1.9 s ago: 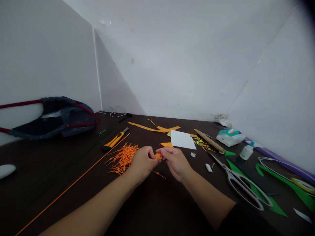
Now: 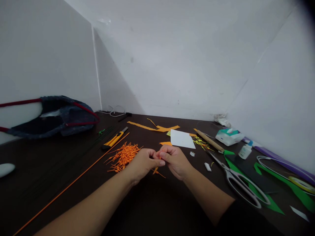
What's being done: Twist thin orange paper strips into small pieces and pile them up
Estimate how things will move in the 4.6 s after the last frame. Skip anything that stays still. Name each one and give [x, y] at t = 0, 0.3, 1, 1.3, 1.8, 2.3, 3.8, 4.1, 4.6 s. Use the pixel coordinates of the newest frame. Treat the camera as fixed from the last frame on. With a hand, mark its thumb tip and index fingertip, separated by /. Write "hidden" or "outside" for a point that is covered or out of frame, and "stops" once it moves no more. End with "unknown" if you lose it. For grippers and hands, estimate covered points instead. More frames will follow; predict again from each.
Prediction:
left hand: [164, 163]/[156, 163] [164, 163]/[158, 164] [163, 161]/[160, 164] [163, 161]/[159, 164] [163, 161]/[158, 164] [160, 161]/[155, 164] [162, 155]/[162, 162] [162, 158]/[159, 164] [157, 156]/[159, 161]
right hand: [161, 154]/[162, 157] [159, 152]/[166, 156] [161, 149]/[164, 151] [162, 148]/[168, 153] [161, 147]/[171, 154] [163, 147]/[171, 154] [162, 147]/[167, 154] [162, 147]/[169, 155] [160, 147]/[168, 156]

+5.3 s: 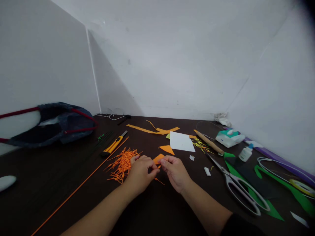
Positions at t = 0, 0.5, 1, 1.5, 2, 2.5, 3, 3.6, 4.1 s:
small twisted orange paper strip: [159, 167] [161, 167] [163, 165] [164, 165] [163, 168] [163, 170] [159, 169] [133, 160] [135, 159]
left hand: [158, 170]/[156, 173] [157, 171]/[157, 174] [159, 168]/[158, 167] [158, 164]/[161, 172] [162, 166]/[163, 177] [164, 173]/[160, 177] [158, 173]/[154, 177] [131, 161]/[130, 165] [131, 160]/[129, 165]
right hand: [162, 160]/[161, 163] [163, 158]/[169, 167] [166, 155]/[172, 165] [167, 156]/[172, 166] [164, 160]/[170, 169] [163, 159]/[170, 169] [161, 160]/[157, 160] [137, 156]/[137, 159] [139, 157]/[139, 161]

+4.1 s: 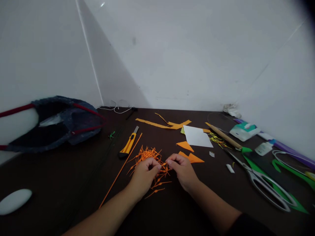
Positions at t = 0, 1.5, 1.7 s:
small twisted orange paper strip: [164, 164] [168, 169] hidden
left hand: [161, 166]/[159, 171] [164, 173]/[164, 177] [158, 171]/[157, 174]
right hand: [168, 161]/[168, 165] [170, 162]/[174, 170] [177, 155]/[174, 159]

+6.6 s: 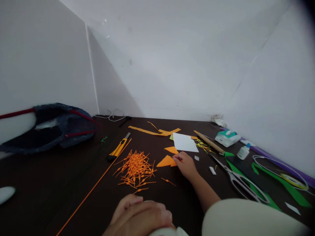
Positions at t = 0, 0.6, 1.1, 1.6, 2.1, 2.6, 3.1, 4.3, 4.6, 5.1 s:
pile of twisted orange paper pieces: [136, 168] [136, 168] [136, 168] [136, 168] [136, 168] [136, 168] [136, 168] [142, 160] [146, 151] [143, 151]
white flip-top bottle: hidden [51, 148] [45, 151] [38, 154] stops
right hand: [176, 158]/[172, 158] [173, 159]/[171, 160] [173, 157]/[170, 156] [172, 157]/[169, 158] [172, 158]/[170, 159] [172, 158]/[170, 159] [168, 165]/[167, 160] [141, 176]/[143, 157] [160, 155]/[159, 150] [173, 157]/[171, 157]

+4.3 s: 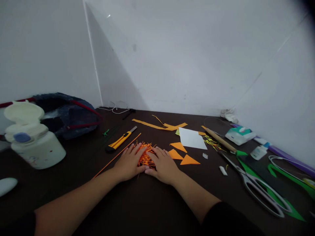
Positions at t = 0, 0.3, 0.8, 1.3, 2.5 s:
pile of twisted orange paper pieces: [146, 157] [151, 146] [148, 147] stops
orange paper triangle: [174, 155] [174, 155] [174, 156] [169, 157] [165, 164]
left hand: [148, 167]/[146, 148] [151, 150]/[150, 139] [160, 172]/[162, 161] [156, 152]/[158, 149] [161, 157]/[167, 161]
right hand: [145, 173]/[147, 153] [166, 151]/[164, 146] [179, 154]/[177, 154] [175, 155]/[172, 156] [171, 167]/[168, 172]

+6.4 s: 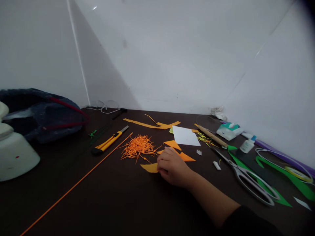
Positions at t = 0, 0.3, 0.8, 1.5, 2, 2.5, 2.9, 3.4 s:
orange paper triangle: [152, 168] [151, 168] [152, 168] [159, 167] [162, 175] stops
small whitish square piece: [199, 152] [199, 152] [199, 152] [199, 152] [199, 152] [199, 152] [199, 148] [200, 143]
right hand: [161, 168]/[159, 171] [160, 168]/[159, 172] [160, 168]/[160, 171] [163, 169]/[162, 171] [175, 168]/[172, 163] [200, 152]/[199, 153] [201, 149]/[199, 149] [199, 146]/[197, 147]

